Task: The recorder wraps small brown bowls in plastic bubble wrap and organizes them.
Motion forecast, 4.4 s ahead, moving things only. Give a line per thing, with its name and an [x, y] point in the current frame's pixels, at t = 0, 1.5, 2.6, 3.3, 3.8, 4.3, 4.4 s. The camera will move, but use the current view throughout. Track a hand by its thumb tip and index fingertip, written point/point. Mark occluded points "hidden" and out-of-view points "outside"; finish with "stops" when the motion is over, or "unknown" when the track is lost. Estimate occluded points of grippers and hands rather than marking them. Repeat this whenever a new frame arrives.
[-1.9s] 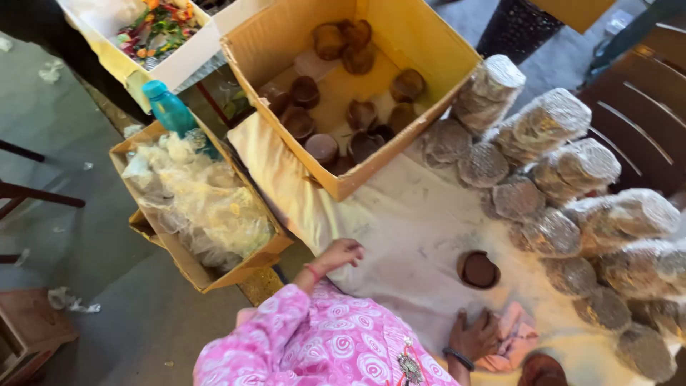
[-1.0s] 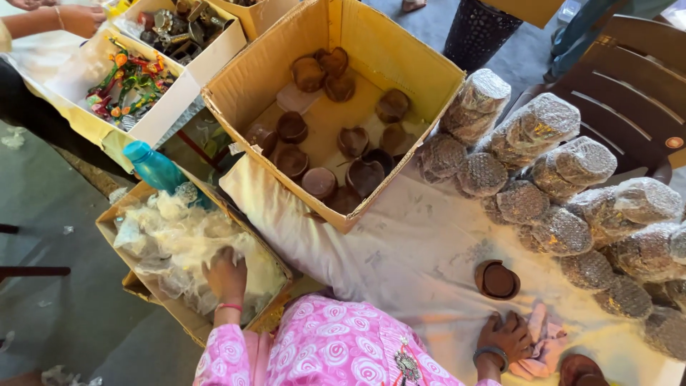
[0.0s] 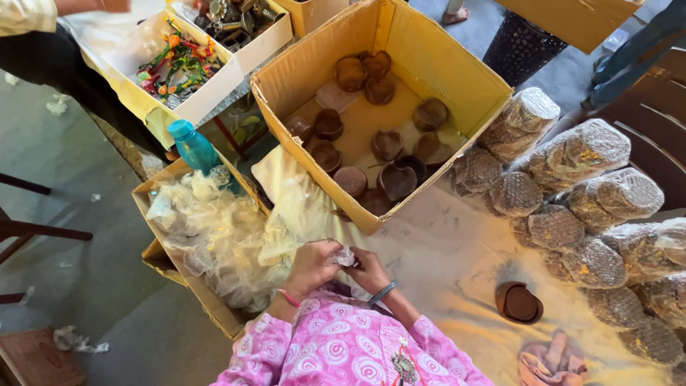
clear bubble wrap sheet: [316, 249] [398, 275] [409, 258] [417, 278] [417, 284] [426, 279] [428, 277]
left hand: [342, 265]/[342, 252] [357, 239]/[356, 237] [380, 240]/[378, 241] [365, 241]/[370, 235] [367, 242]/[369, 239] [382, 259]/[382, 234] [380, 260]/[383, 234]
right hand: [344, 269]/[345, 253] [461, 279]/[458, 281] [431, 274]/[430, 275] [465, 312]/[462, 314] [469, 324]/[470, 328] [463, 323]/[486, 320] [467, 316]/[490, 310]

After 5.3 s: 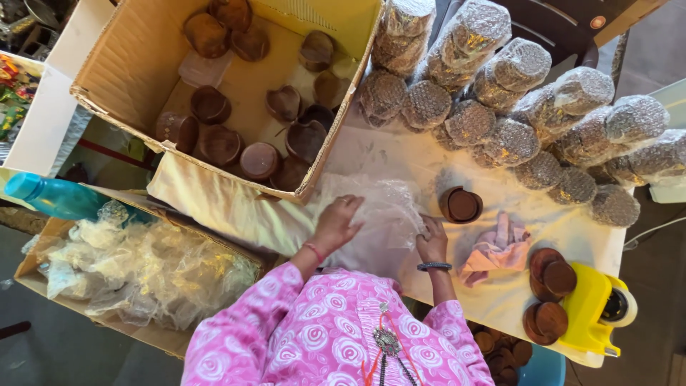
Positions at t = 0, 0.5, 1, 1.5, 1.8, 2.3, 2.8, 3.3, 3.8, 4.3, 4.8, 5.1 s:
clear bubble wrap sheet: [377, 212] [377, 211] [374, 211] [364, 206] [360, 207] [374, 203] [374, 203] [373, 200] [374, 200] [376, 201] [373, 208] [372, 207]
left hand: [361, 222]/[360, 196] [360, 225]/[364, 224] [362, 238]/[365, 233] [363, 249]/[362, 234] [361, 248]/[363, 235] [365, 244]/[366, 234] [364, 245]/[368, 230] [360, 243]/[364, 234] [355, 238]/[354, 231] [355, 249]/[346, 246] [350, 235]/[345, 223] [351, 237]/[341, 217]
right hand: [423, 235]/[421, 214] [434, 231]/[434, 215] [428, 232]/[432, 216] [390, 226]/[390, 200] [399, 228]/[380, 212] [418, 227]/[419, 214] [359, 215]/[358, 207] [379, 209]/[385, 191] [388, 204]/[391, 189] [412, 197]/[411, 188] [410, 200]/[409, 189] [407, 199]/[404, 188]

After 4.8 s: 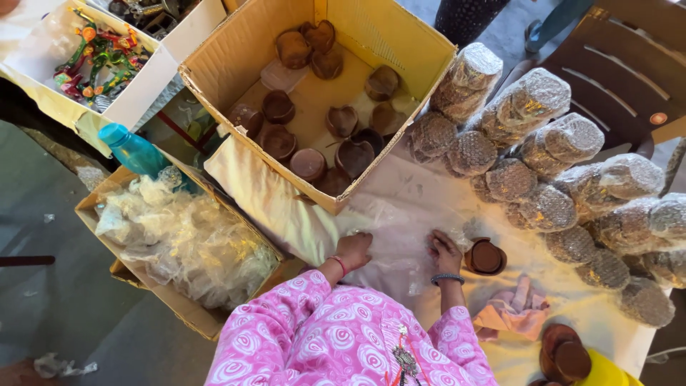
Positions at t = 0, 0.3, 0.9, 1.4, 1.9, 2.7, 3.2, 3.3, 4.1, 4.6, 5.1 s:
clear bubble wrap sheet: [399, 238] [397, 236] [398, 239] [405, 246] [402, 247] [397, 268] [420, 323] [451, 349] [457, 284] [453, 282] [439, 271]
small clear plastic wrap scrap: hidden hidden hidden hidden hidden hidden [373, 224] [374, 224] [250, 262] [232, 261] hidden
left hand: [370, 256]/[368, 244] [371, 259]/[366, 237] [368, 266]/[361, 242] [400, 254]/[407, 223] [391, 269]/[400, 223] [395, 237]/[400, 225] [396, 237]/[399, 217] [396, 237]/[399, 216] [245, 258]/[241, 252] [216, 252]/[217, 251] [383, 252]/[385, 256]
right hand: [436, 240]/[437, 230] [434, 238]/[432, 227] [433, 240]/[430, 228] [422, 252]/[428, 233] [418, 244]/[426, 220] [422, 282]/[422, 278] [459, 357]/[464, 358] [486, 378]/[492, 377] [490, 307]/[486, 300] [487, 302]/[487, 302] [473, 291]/[471, 286]

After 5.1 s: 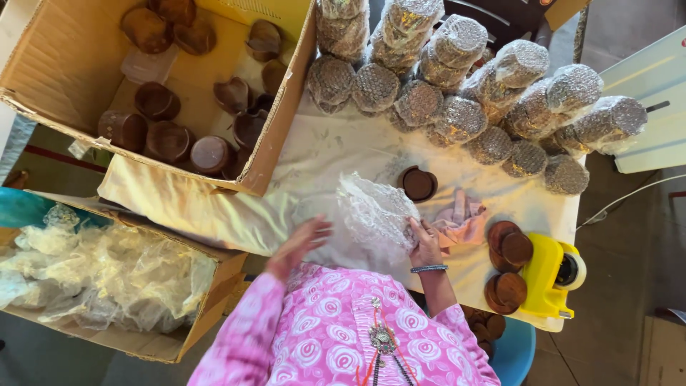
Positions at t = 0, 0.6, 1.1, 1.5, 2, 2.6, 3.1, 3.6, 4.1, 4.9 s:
clear bubble wrap sheet: [378, 214] [417, 220] [398, 206] [389, 206] [380, 189] [392, 185] [398, 190] [399, 214] [375, 207] [406, 217]
left hand: [319, 216]/[327, 218] [334, 176]/[341, 173] [368, 206]/[365, 204] [344, 197]/[345, 200] [364, 201]/[365, 204] [367, 194]/[366, 202] [339, 198]/[335, 189] [382, 209]/[358, 168] [371, 187]/[364, 181] [378, 194]/[382, 185]
right hand: [413, 221]/[411, 217] [453, 234]/[448, 231] [436, 221]/[434, 216] [440, 217]/[437, 215] [421, 209]/[418, 209] [444, 201]/[441, 202] [447, 207]/[446, 207] [439, 214]/[440, 208] [423, 238]/[422, 227] [450, 209]/[449, 208]

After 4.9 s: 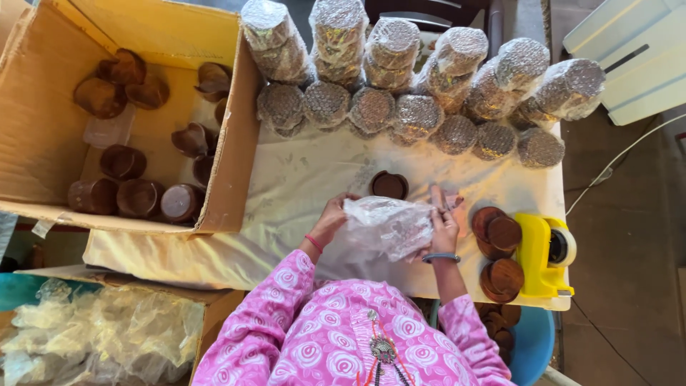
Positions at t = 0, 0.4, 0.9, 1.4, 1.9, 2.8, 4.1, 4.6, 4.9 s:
clear bubble wrap sheet: [390, 225] [388, 197] [385, 196] [387, 195] [387, 193] [387, 199] [363, 211] [369, 201] [369, 201]
small brown wooden bowl: [389, 188] [389, 188] [389, 188] [391, 192] [389, 191] [387, 198] [365, 211] stops
left hand: [357, 209]/[360, 199] [362, 170]/[363, 184] [345, 165]/[341, 159] [401, 210]/[392, 172] [383, 217]/[375, 170] [377, 219]/[373, 176] [337, 218]/[325, 215] [352, 212]/[357, 208] [357, 217]/[359, 209]
right hand: [433, 209]/[431, 208] [429, 186]/[431, 191] [423, 190]/[428, 195] [422, 194]/[429, 182] [385, 204]/[407, 172] [387, 222]/[401, 179] [407, 232]/[402, 245] [401, 212]/[398, 204] [382, 247]/[384, 221]

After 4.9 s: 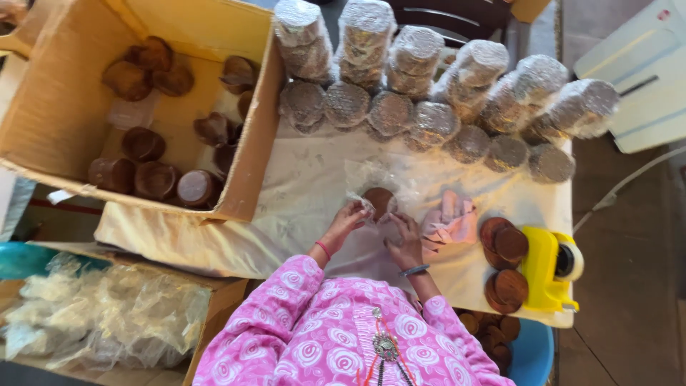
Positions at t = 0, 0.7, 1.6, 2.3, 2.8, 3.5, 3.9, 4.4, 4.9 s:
clear bubble wrap sheet: [377, 195] [372, 185] [372, 188] [361, 189] stops
small brown wooden bowl: [377, 204] [373, 196] [373, 203] [367, 201] stops
left hand: [364, 210]/[366, 204] [363, 226]/[370, 201] [369, 221]/[374, 210] [365, 217]/[365, 192] [367, 223]/[365, 190] [362, 218]/[361, 186] [360, 220]/[353, 198] [366, 203]/[368, 199] [359, 219]/[367, 197]
right hand: [387, 240]/[391, 214] [374, 216]/[373, 207] [392, 208]/[402, 188] [367, 221]/[367, 210] [377, 205]/[374, 192] [368, 207]/[374, 203] [367, 203]/[374, 200] [371, 228]/[371, 202] [371, 211]/[374, 202]

